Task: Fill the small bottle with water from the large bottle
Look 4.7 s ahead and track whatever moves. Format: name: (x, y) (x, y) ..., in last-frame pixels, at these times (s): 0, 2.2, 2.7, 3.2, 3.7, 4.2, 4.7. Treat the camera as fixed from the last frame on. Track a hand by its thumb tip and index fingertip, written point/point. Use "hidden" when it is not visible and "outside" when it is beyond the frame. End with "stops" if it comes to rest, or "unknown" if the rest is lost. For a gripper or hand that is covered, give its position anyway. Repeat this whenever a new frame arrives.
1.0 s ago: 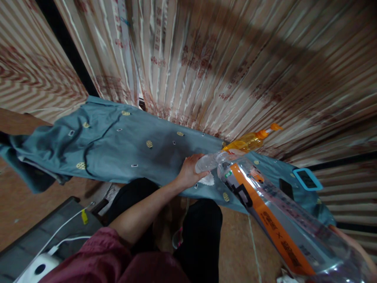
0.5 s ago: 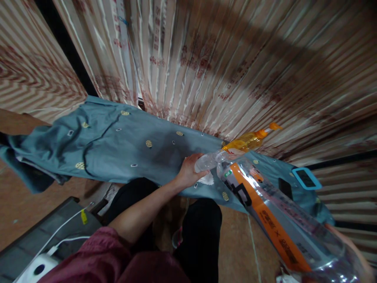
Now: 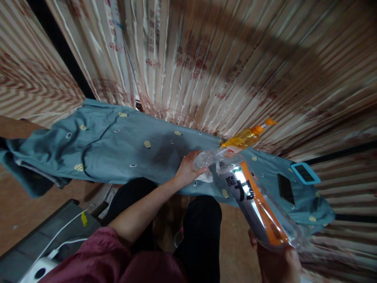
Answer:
large clear bottle with orange and silver label: (257, 203) hidden (264, 198) (271, 197) (274, 194) (278, 194) (282, 195)

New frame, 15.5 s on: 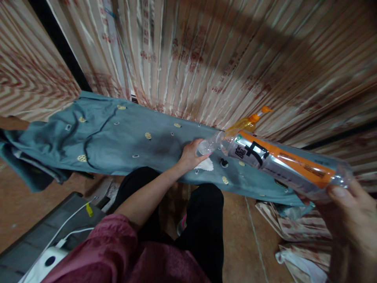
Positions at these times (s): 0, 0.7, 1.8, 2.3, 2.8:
right hand: (318, 181)/(311, 172) (317, 182)/(315, 170) (314, 181)/(318, 168) (315, 181)/(317, 166) (320, 182)/(322, 160)

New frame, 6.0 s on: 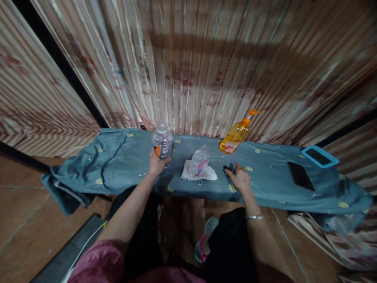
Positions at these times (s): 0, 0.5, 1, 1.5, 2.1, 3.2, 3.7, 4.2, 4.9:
black bottle cap: hidden hidden (203, 143) (205, 150) (206, 151) (206, 152) (206, 153) (206, 154) (205, 151)
left hand: (170, 158)/(158, 147) (167, 161)/(147, 147) (203, 173)/(191, 152) (206, 168)/(201, 157) (207, 169)/(201, 158) (206, 170)/(201, 159) (206, 170)/(201, 159) (206, 170)/(201, 158) (205, 170)/(199, 154)

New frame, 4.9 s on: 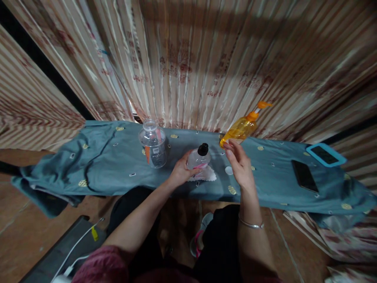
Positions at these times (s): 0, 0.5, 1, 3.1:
translucent white bottle cap: (229, 171) (226, 169) (206, 189) hidden
left hand: (203, 171)/(197, 152) (199, 172)/(194, 153) (195, 170)/(188, 151) (168, 145)/(149, 131)
right hand: (225, 152)/(225, 142) (219, 167)/(224, 165) (201, 193)/(203, 183) unknown

